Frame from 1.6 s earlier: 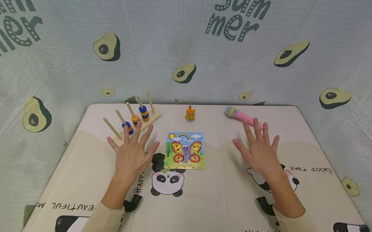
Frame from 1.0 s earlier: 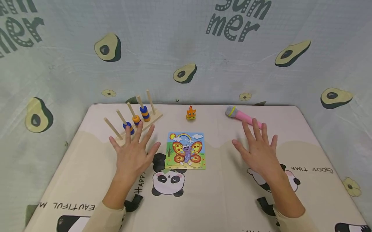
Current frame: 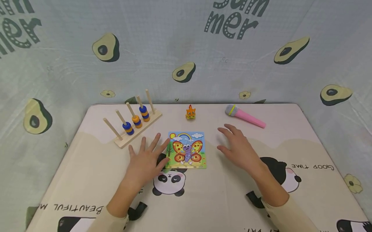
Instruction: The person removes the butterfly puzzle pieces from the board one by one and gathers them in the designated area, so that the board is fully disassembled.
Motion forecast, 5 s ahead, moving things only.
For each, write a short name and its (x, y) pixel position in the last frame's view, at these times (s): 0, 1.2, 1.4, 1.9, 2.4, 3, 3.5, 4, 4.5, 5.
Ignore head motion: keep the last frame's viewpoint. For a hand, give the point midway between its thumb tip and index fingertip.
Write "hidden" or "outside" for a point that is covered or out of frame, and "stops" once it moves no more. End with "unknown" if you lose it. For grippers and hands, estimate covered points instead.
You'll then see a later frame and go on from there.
left hand: (166, 149) (175, 159) stops
right hand: (216, 138) (190, 138) (185, 137) (174, 138) stops

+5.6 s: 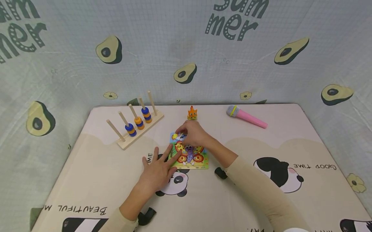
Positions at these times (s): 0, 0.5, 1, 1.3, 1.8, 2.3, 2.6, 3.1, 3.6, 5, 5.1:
puzzle piece with yellow sun: (178, 138) (185, 135) (198, 133) (207, 132) (214, 133) (215, 135) (215, 135) (215, 134) (215, 134) hidden hidden
right hand: (176, 140) (183, 136) (195, 134) (205, 133) (213, 133) (214, 134) (214, 134) (214, 134) (214, 134) (190, 136) (189, 136)

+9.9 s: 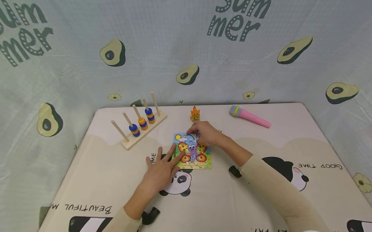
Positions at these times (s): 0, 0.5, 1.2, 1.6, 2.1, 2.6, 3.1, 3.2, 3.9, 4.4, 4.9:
puzzle piece with rainbow: (190, 139) (191, 139) (198, 137) (206, 137) (218, 135) (229, 133) stops
right hand: (190, 138) (191, 137) (198, 136) (207, 135) (219, 134) (230, 132) stops

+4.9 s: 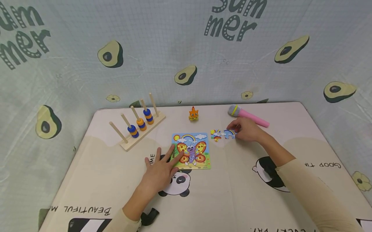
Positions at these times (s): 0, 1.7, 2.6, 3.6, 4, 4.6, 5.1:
right hand: (230, 132) (201, 136) (196, 139) (197, 137) (197, 136) (197, 137) (195, 140)

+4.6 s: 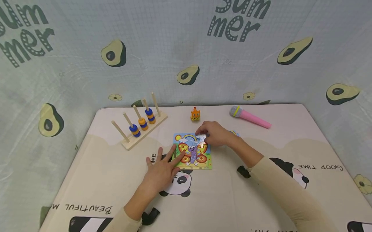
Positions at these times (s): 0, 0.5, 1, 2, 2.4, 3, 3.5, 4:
puzzle piece with cloud and wing tip: (201, 140) (201, 140) (200, 141) (207, 139) (214, 137) (228, 133) (236, 130) (243, 133)
right hand: (199, 137) (197, 140) (197, 140) (204, 138) (212, 137) (226, 133) (234, 130) (241, 132)

